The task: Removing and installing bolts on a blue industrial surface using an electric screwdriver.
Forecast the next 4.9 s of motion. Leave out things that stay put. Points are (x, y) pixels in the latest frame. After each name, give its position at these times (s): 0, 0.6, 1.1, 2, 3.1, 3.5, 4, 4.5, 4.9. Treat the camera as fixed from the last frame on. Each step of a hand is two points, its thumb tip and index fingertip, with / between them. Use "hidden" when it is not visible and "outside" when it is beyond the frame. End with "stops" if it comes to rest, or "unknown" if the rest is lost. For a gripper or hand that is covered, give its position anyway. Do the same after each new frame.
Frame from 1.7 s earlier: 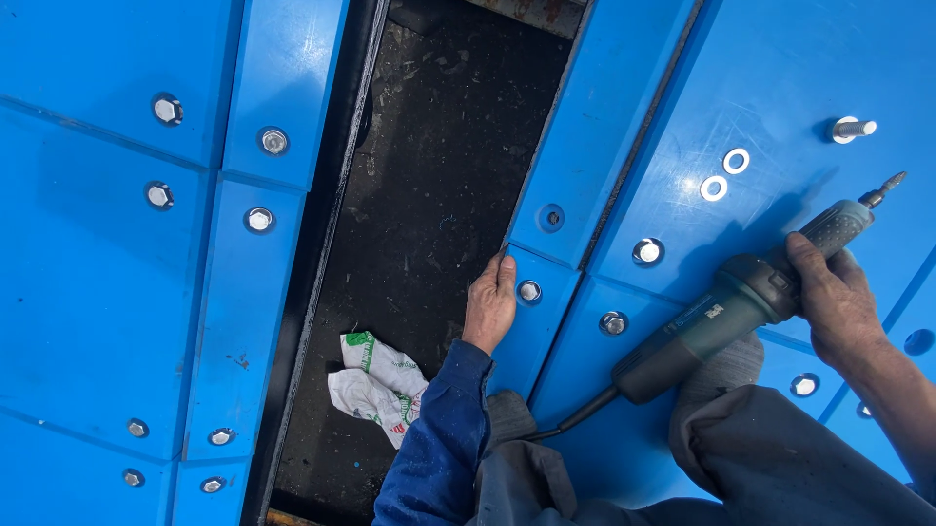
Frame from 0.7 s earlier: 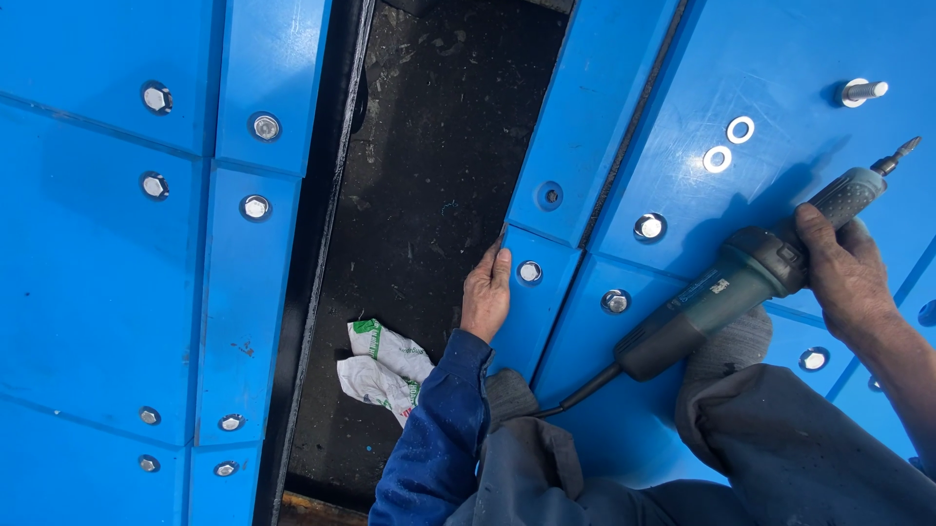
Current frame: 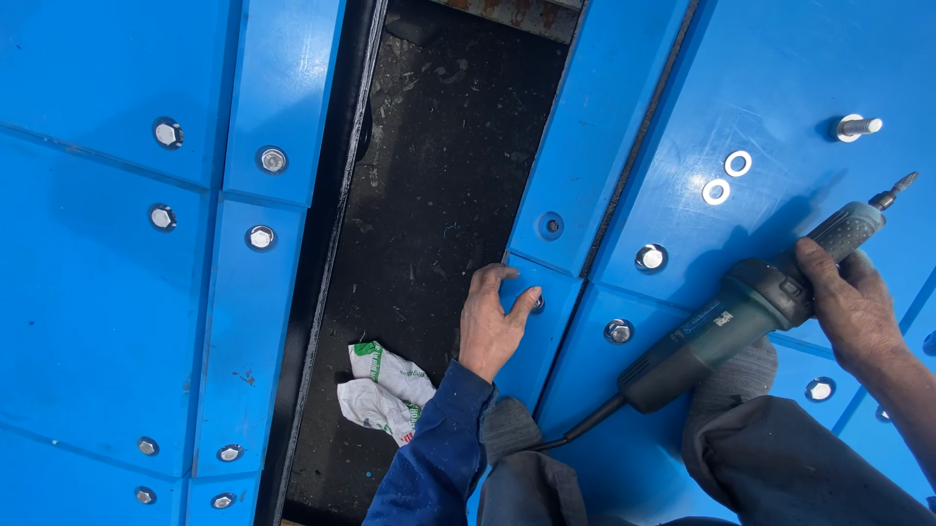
green and black corded rotary power tool: (746, 308) (761, 321) (571, 335) (267, 342) (363, 303) (367, 290) (374, 277) (386, 279) (395, 261)
left hand: (538, 294)/(516, 281) (503, 285)/(491, 266) (548, 473)/(519, 339) (146, 408)/(178, 355) (339, 327)/(316, 316) (347, 314)/(321, 310) (350, 296)/(328, 299) (369, 299)/(336, 299) (388, 277)/(347, 278)
right hand: (799, 249)/(823, 254) (843, 242)/(856, 247) (696, 216)/(690, 215) (566, 168)/(538, 133) (559, 153)/(546, 122) (558, 141)/(553, 123) (559, 140)/(554, 123) (557, 139)/(549, 124) (552, 147)/(543, 130)

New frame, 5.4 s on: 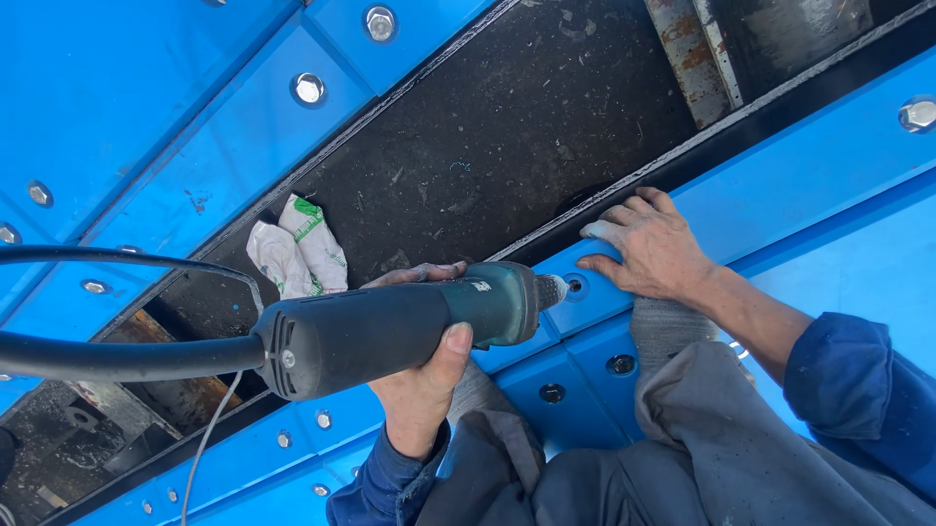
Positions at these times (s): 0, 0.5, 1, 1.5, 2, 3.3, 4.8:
green and black corded rotary power tool: (472, 308) (472, 304) (468, 299) (479, 294) (516, 292) (516, 269) (542, 265)
left hand: (469, 325)/(414, 274) (468, 322)/(414, 273) (440, 313)/(408, 266) (423, 314)/(384, 218) (517, 314)/(462, 234) (538, 281)/(506, 245) (584, 334)/(559, 285)
right hand: (582, 270)/(594, 232) (583, 272)/(594, 236) (513, 382)/(489, 242) (510, 345)/(486, 241) (547, 327)/(542, 301) (554, 312)/(556, 294) (567, 310)/(574, 301)

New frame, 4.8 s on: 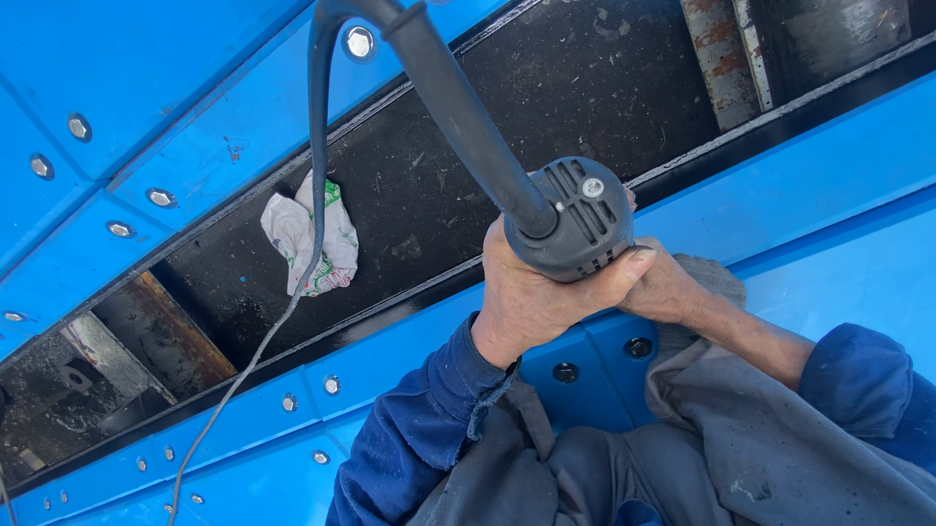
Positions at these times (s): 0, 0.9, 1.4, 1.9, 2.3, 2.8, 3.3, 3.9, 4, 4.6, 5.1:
green and black corded rotary power tool: (582, 226) (563, 224) (576, 219) (578, 225) (560, 226) (579, 232) (585, 245) (561, 229) (561, 233) (572, 238) (554, 237)
left hand: (640, 270)/(616, 224) (605, 231)/(569, 176) (630, 246)/(602, 209) (638, 259)/(609, 213) (605, 233)/(568, 192) (635, 262)/(600, 213) (644, 287)/(602, 209) (606, 240)/(566, 189) (608, 241)/(569, 195) (620, 268)/(584, 200) (600, 255)/(558, 191)
right hand: (594, 284)/(601, 277) (585, 283)/(595, 266) (588, 284)/(593, 270) (589, 282)/(599, 271) (583, 286)/(591, 270) (593, 288)/(600, 275) (588, 284)/(598, 276) (583, 286)/(590, 274) (584, 288)/(591, 274) (588, 293)/(588, 272) (579, 288)/(582, 271)

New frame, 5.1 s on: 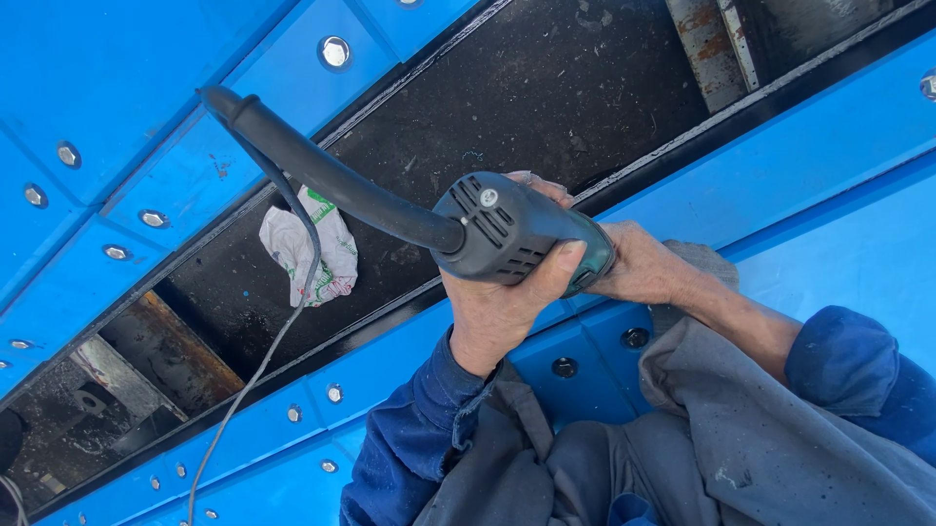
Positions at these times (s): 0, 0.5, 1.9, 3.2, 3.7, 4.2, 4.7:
green and black corded rotary power tool: (541, 235) (543, 233) (556, 237) (440, 246) (460, 268) (144, 138) (120, 98)
left hand: (582, 252)/(537, 191) (578, 248)/(526, 188) (593, 259)/(543, 190) (478, 347)/(470, 304) (490, 319)/(451, 243) (220, 159)/(160, 152) unknown
right hand: (573, 285)/(575, 267) (577, 286)/(580, 271) (579, 285)/(580, 268) (546, 231)/(544, 206) (537, 217)/(518, 202) (602, 266)/(585, 241) (587, 301)/(586, 262)

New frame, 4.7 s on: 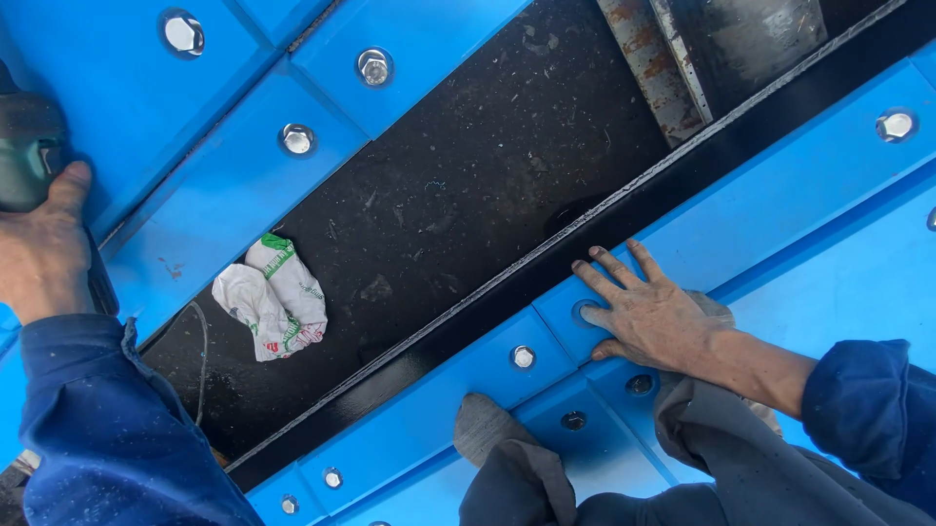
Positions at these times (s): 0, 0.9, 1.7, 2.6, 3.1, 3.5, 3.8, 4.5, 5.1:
green and black corded rotary power tool: (61, 232) outside stops
silver hex bolt with washer: hidden hidden hidden hidden hidden hidden hidden (935, 465) (801, 296)
right hand: (595, 360)/(585, 315) (631, 351)/(566, 276) (643, 361)/(578, 273) (640, 341)/(593, 266) (639, 334)/(596, 261) (639, 332)/(603, 257) (704, 289)/(706, 249) (786, 414)/(847, 400) (803, 284)/(816, 264)

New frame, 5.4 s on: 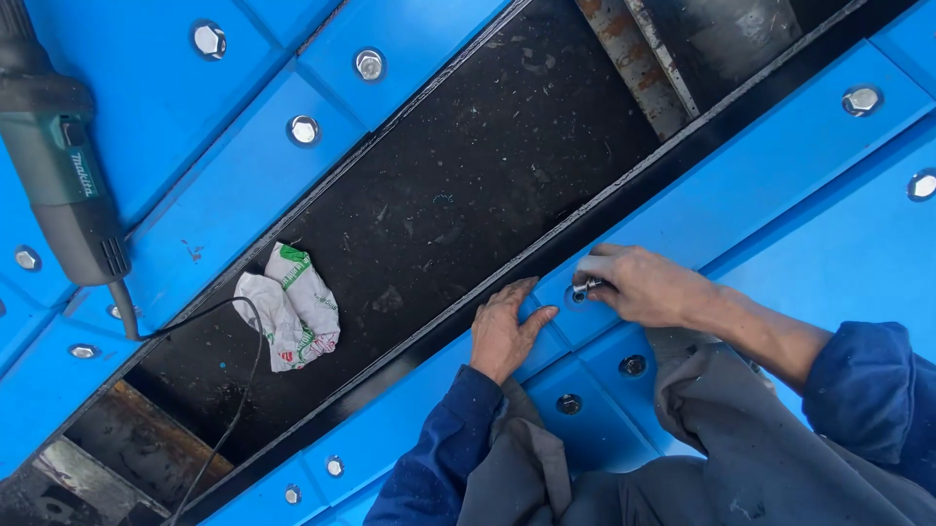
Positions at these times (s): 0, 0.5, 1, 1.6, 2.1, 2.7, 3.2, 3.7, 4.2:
right hand: (589, 295)/(579, 278) (592, 297)/(581, 289) (593, 299)/(585, 285) (600, 305)/(577, 295) (587, 307)/(591, 292) (593, 308)/(595, 293) (593, 304)/(581, 293) stops

